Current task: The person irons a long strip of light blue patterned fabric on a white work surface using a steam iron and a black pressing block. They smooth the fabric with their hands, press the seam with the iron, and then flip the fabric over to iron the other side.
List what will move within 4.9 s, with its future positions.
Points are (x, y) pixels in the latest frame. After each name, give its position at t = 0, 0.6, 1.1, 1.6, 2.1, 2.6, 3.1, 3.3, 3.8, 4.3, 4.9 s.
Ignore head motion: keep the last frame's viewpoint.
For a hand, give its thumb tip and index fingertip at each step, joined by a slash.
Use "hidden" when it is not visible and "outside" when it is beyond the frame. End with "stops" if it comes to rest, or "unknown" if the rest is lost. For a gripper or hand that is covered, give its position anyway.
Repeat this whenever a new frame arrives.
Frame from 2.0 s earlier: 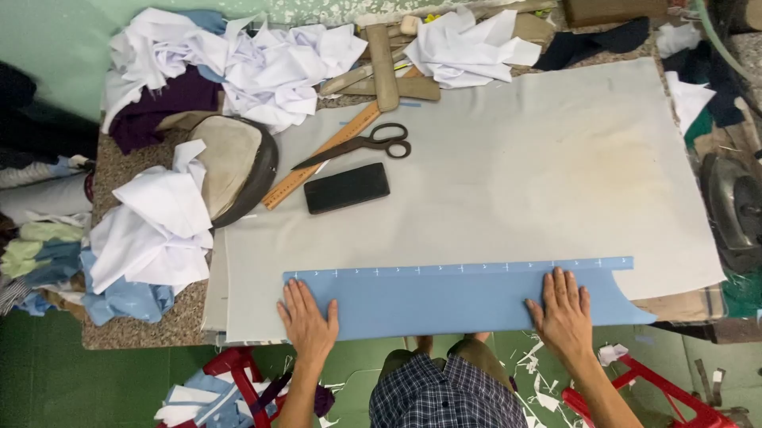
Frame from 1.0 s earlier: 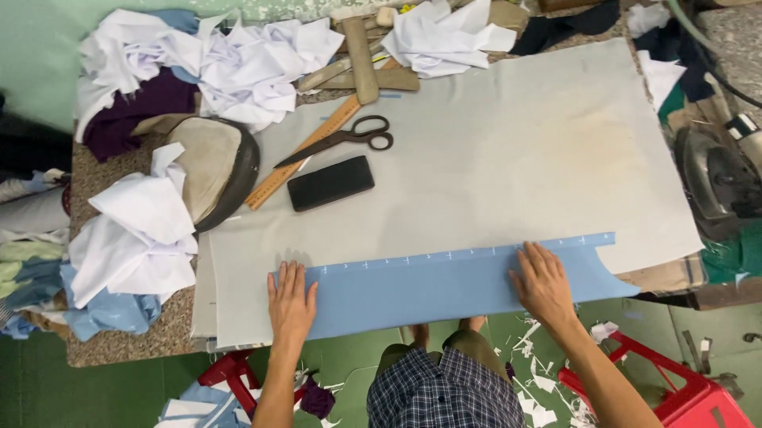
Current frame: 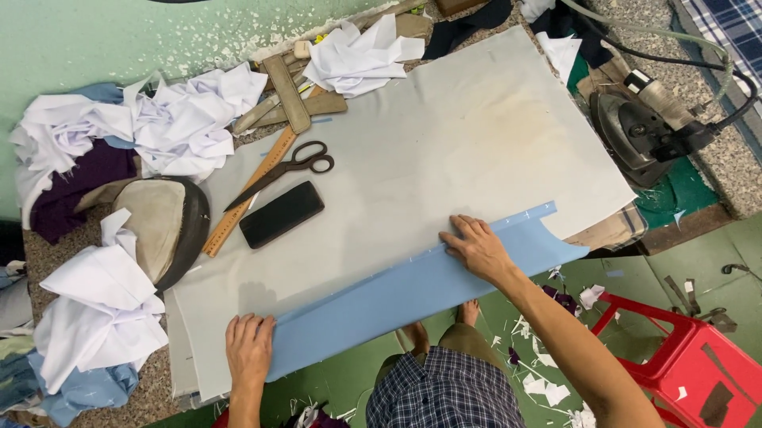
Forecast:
light blue fabric strip: (405, 292) (409, 293) (426, 289) (415, 290) stops
steam iron: (637, 131) (637, 131) (637, 131) (631, 126) (639, 119) (559, 145) (549, 144) (549, 144) (548, 146) (554, 150) (601, 203)
left hand: (275, 326)/(271, 317) (265, 331)/(267, 324) (259, 338)/(268, 328) (353, 303)/(356, 277) (409, 297)/(400, 291) (471, 271)/(464, 264) (565, 236)/(535, 218) stops
right hand: (448, 249)/(442, 233) (537, 233)/(524, 221) (573, 236)/(558, 224) (644, 111)/(656, 83) (635, 99)/(644, 88) (558, 136)/(557, 118) (549, 133)/(551, 111) (549, 133)/(551, 110) (549, 133)/(551, 109) (554, 141)/(555, 119) (607, 211)/(592, 187)

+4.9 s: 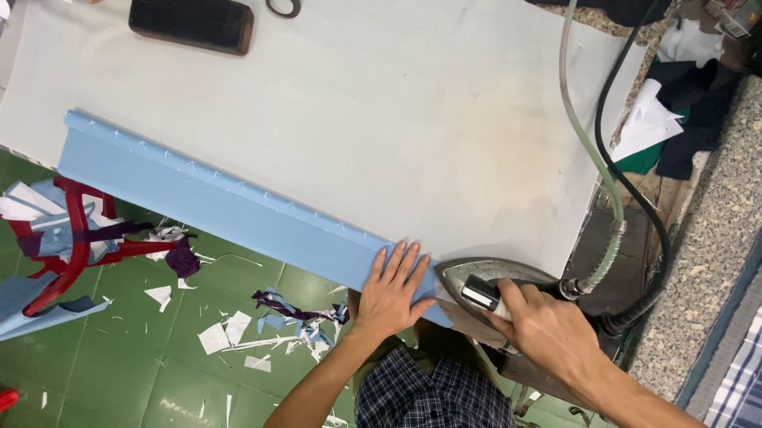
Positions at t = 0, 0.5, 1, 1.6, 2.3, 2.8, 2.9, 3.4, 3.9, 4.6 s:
steam iron: (506, 300) (499, 295) (501, 297) (473, 282) (462, 276) (451, 271) (442, 268) (428, 260) stops
left hand: (438, 300)/(428, 254) (423, 294)/(414, 248) (387, 277)/(373, 233) (383, 274)/(370, 232) (345, 254)/(327, 211) (345, 254)/(328, 210) (345, 254)/(329, 210) (288, 232)/(274, 194) (300, 239)/(283, 198) (301, 235)/(283, 193)
right hand: (492, 315)/(506, 283) (487, 310)/(498, 280) (487, 313)/(500, 279) (455, 296)/(470, 268) (442, 291)/(457, 262) (432, 286)/(446, 255) (424, 282)/(438, 253) (400, 273)/(419, 245) stops

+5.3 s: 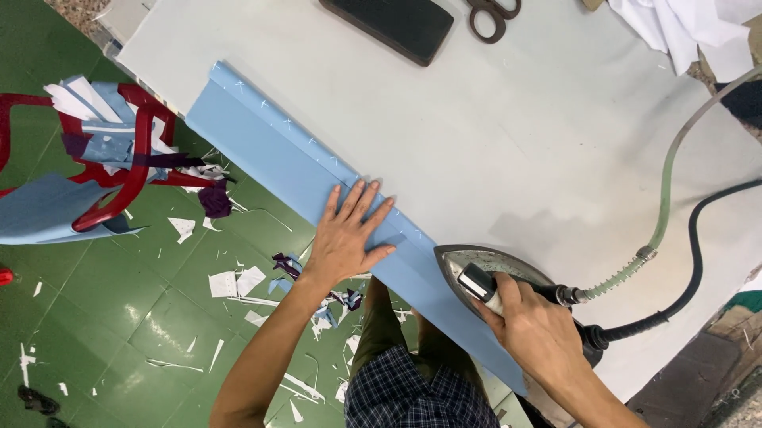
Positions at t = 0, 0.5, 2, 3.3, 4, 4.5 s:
steam iron: (500, 295) (501, 294) (460, 258) (427, 222) (441, 235) (440, 237)
black pressing block: (391, 23) (391, 23) (391, 23) (389, 18) (338, 258) (512, 348)
left hand: (397, 247)/(393, 196) (396, 246)/(390, 195) (358, 210)/(353, 163) (408, 58)/outside (329, 289)/(323, 235) (521, 367)/(546, 370)
right hand: (476, 304)/(503, 277) (476, 306)/(502, 278) (437, 270)/(462, 241) (403, 241)/(413, 207) (410, 246)/(417, 216) (408, 245)/(419, 227)

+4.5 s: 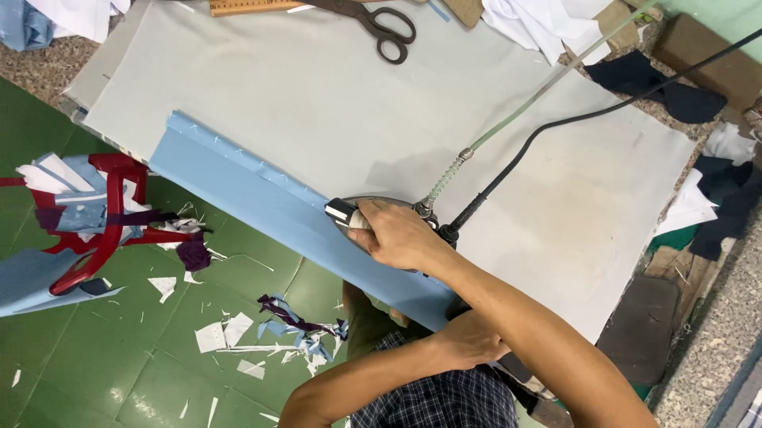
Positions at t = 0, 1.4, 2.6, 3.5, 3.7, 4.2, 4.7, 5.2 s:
steam iron: (379, 224) (372, 221) (370, 223) (351, 210) (345, 209) (378, 226) (374, 226) (341, 205)
black pressing block: (467, 316) (355, 259) (355, 259) (355, 259) (355, 259) (355, 259) (355, 259) hidden
left hand: (485, 339)/(508, 336) (298, 211)/(290, 170) (296, 205)/(291, 164) (158, 128)/(134, 100) (283, 218)/(271, 179) (307, 234)/(299, 195) (307, 230)/(299, 193) (259, 192)/(253, 158)
right hand: (351, 234)/(361, 219) (354, 239)/(362, 201) (346, 238)/(367, 207) (321, 223)/(349, 200) (314, 221)/(339, 193) (353, 240)/(375, 211) (350, 241)/(370, 211) (314, 220)/(339, 192)

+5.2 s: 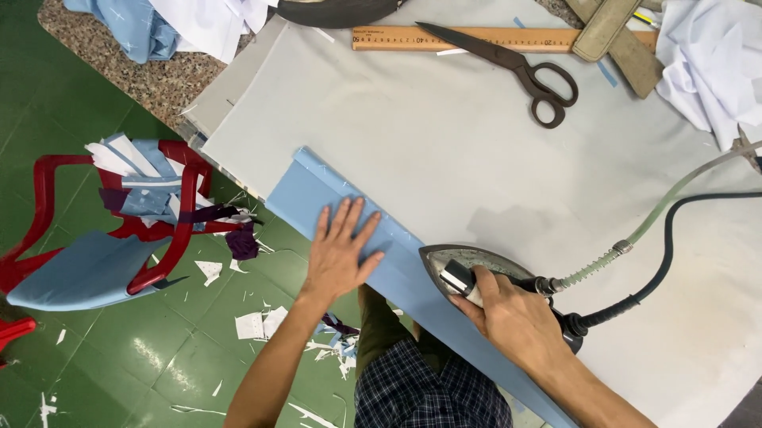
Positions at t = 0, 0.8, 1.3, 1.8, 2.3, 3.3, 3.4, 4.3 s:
steam iron: (486, 290) (484, 290) (491, 294) (455, 267) (455, 265) (447, 261) (448, 261) (439, 253)
left hand: (385, 252)/(378, 211) (393, 266)/(392, 222) (385, 250)/(386, 207) (380, 245)/(381, 202) (379, 266)/(378, 224) (350, 223)/(341, 181) (360, 235)/(359, 193) (363, 233)/(360, 193)
right hand: (453, 302)/(481, 272) (479, 325)/(492, 285) (466, 309)/(490, 272) (429, 282)/(455, 248) (429, 284)/(452, 246) (425, 278)/(446, 240) (424, 278)/(444, 240) (415, 268)/(435, 233)

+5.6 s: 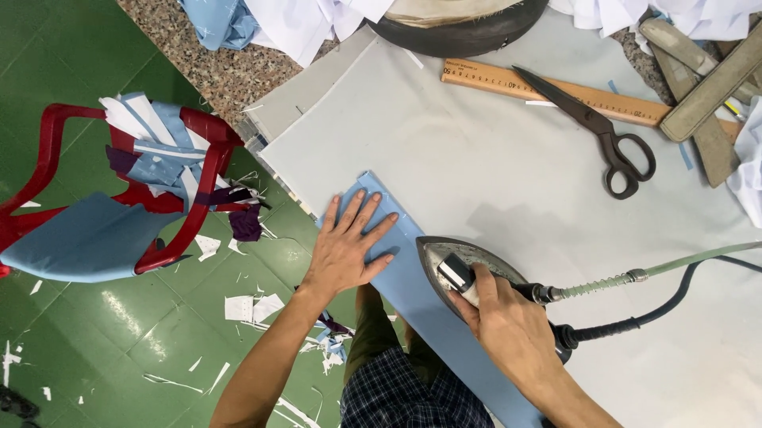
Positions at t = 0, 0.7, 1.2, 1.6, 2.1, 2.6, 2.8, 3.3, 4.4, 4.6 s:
steam iron: (479, 288) (472, 276) (472, 276) (471, 277) (471, 278) (469, 274) (469, 273) (462, 262) (420, 229) (419, 236)
left hand: (395, 254)/(398, 215) (393, 250)/(393, 207) (393, 248)/(393, 206) (385, 245)/(380, 198) (387, 245)/(382, 198) (386, 243)/(382, 199) (385, 243)/(382, 198) (385, 241)/(378, 195) (565, 426)/(570, 406) outside
right hand: (450, 296)/(479, 268) (443, 285)/(472, 254) (443, 285)/(472, 255) (458, 319)/(486, 284) (518, 338)/(505, 307) (443, 288)/(472, 250) (444, 279)/(475, 267) (437, 267)/(468, 246) (392, 215)/(415, 192) (387, 220)/(418, 203)

